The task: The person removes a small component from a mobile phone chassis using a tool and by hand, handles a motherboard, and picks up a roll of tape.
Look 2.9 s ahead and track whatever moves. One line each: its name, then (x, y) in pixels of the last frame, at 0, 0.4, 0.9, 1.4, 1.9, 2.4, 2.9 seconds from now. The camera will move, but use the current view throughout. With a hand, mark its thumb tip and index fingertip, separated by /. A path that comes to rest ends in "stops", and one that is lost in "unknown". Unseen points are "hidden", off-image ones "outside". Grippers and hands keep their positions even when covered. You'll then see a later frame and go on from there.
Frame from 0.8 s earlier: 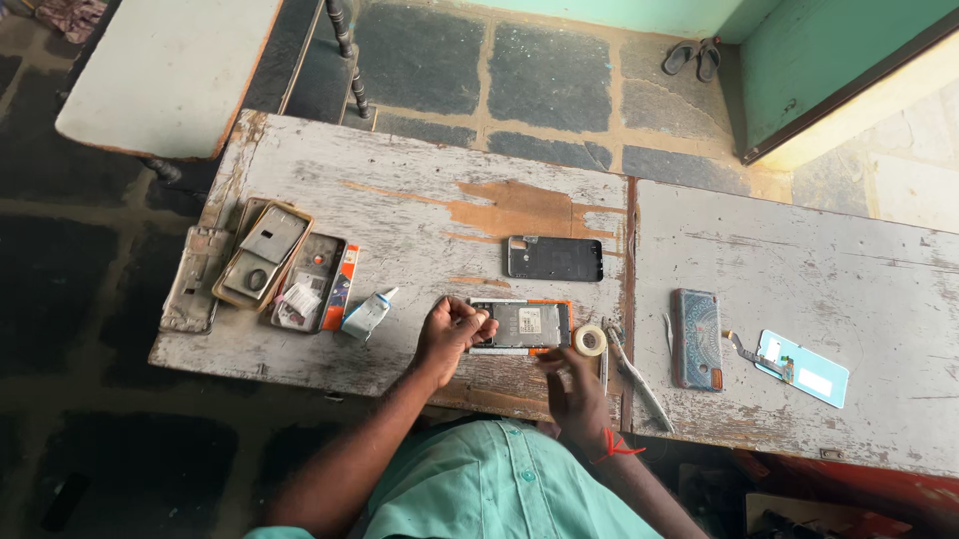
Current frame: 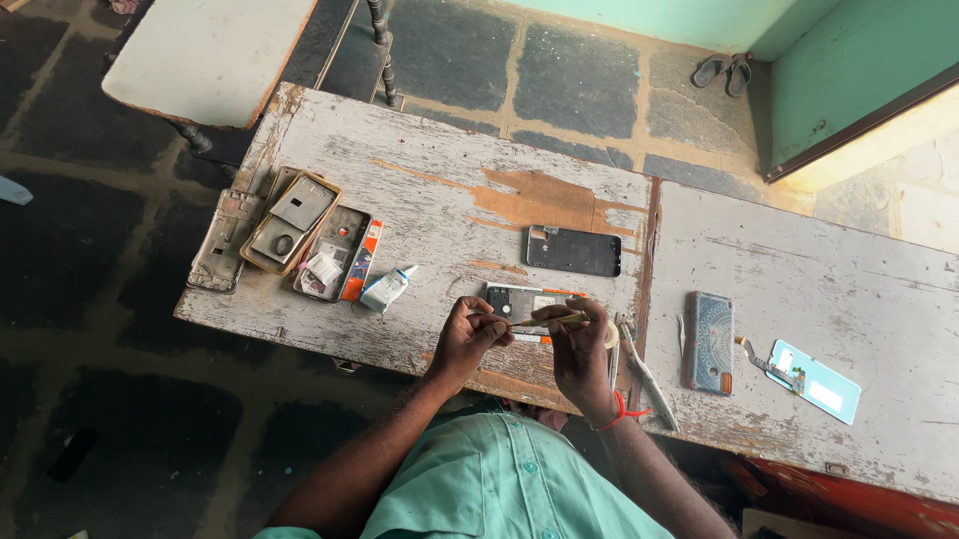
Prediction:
thin metal repair tool: (542, 320) (536, 314) (521, 311) (517, 315) (519, 309) (514, 303) (511, 306)
left hand: (500, 323)/(490, 311) (508, 342)/(503, 312) (512, 354)/(503, 305) (512, 347)/(492, 297) (512, 348)/(497, 289) stops
right hand: (551, 326)/(567, 304) (533, 319)/(541, 292) (522, 324)/(525, 299) (512, 324)/(507, 312) (518, 319)/(519, 300) (518, 319)/(518, 296) (514, 332)/(507, 313)

